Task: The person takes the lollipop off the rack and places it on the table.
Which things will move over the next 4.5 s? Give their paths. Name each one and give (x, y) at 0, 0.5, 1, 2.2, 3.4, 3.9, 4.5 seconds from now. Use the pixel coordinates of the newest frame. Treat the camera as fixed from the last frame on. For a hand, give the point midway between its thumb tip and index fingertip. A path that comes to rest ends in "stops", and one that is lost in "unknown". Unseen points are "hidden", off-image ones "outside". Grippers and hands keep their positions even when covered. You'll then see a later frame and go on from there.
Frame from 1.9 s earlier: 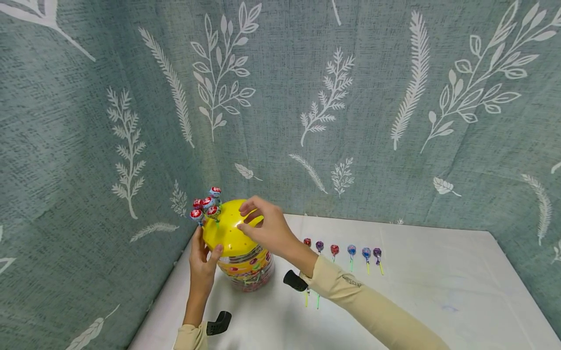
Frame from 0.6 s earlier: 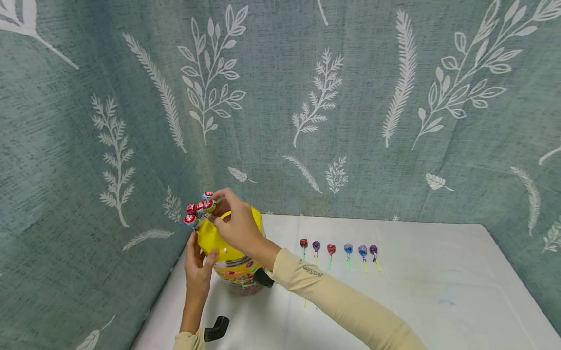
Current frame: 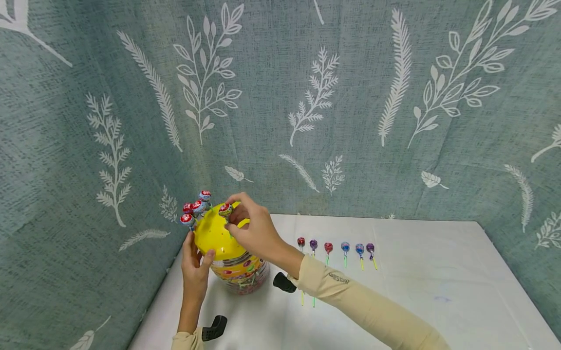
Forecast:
green-wrapped lollipop: (225, 210) (254, 222) (278, 230) (323, 263) (331, 283) stops
right hand: (220, 214) (247, 225) (269, 235) (314, 266) (321, 283) (319, 273) (306, 244)

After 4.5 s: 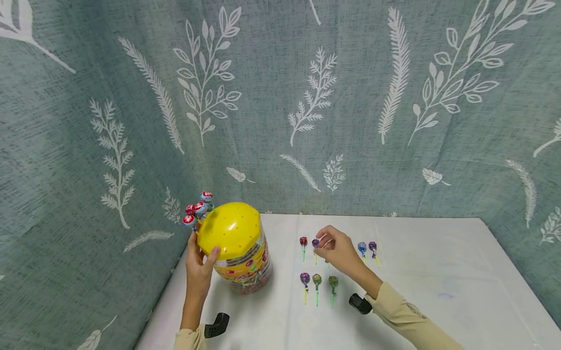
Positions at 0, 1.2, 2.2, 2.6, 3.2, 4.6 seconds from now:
blue lollipop with green stick: (207, 197) (207, 197) (207, 197) (207, 198) (211, 184) (266, 203)
right hand: (307, 243) (253, 205) (206, 197) (202, 198) (206, 185) (259, 203)

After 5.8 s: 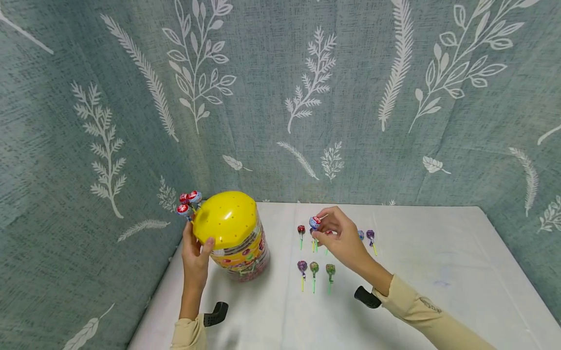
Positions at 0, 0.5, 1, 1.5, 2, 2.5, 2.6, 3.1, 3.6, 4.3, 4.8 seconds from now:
blue lollipop with green stick: (316, 223) (332, 240) (347, 259) (349, 268) stops
right hand: (307, 226) (324, 244) (338, 261) (341, 269) (341, 270) (338, 270) (339, 269) (330, 251) (301, 231) (268, 211) (235, 203)

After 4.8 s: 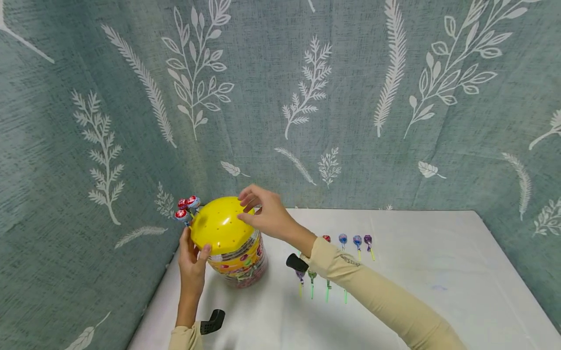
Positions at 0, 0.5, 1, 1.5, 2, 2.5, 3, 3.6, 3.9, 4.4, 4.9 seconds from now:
blue lollipop with yellow stick: (193, 203) (193, 203) (193, 204) (197, 203) (238, 205) (278, 209) (322, 223) (346, 251) (355, 262) (364, 276) (364, 283)
right hand: (233, 208) (197, 203) (190, 204) (194, 203) (233, 206) (272, 211) (314, 224) (338, 252) (346, 262) (355, 276) (356, 282)

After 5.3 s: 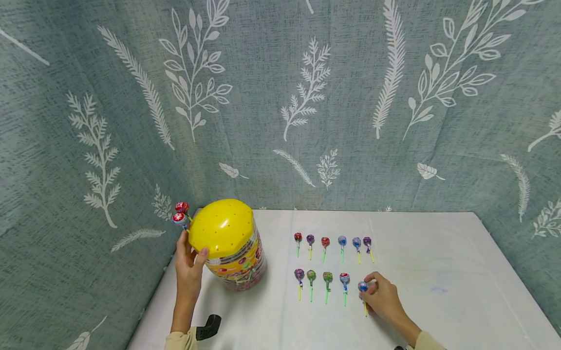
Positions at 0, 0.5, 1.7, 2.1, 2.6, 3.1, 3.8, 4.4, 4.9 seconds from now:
right hand: (354, 287) (355, 282) (291, 245) (268, 235) (246, 224) (224, 218) (187, 220) (173, 220) (174, 214)

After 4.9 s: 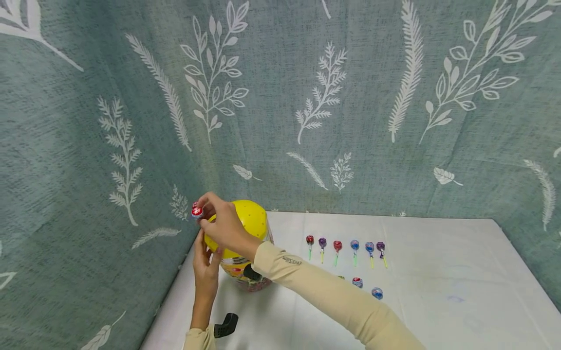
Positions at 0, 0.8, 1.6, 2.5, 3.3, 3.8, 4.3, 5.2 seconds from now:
blue lollipop with yellow stick: (197, 213) (222, 206) (256, 209) (298, 223) (337, 233) (355, 241) (368, 254) (392, 282)
right hand: (192, 213) (217, 207) (251, 211) (292, 225) (329, 236) (346, 243) (360, 257) (384, 283)

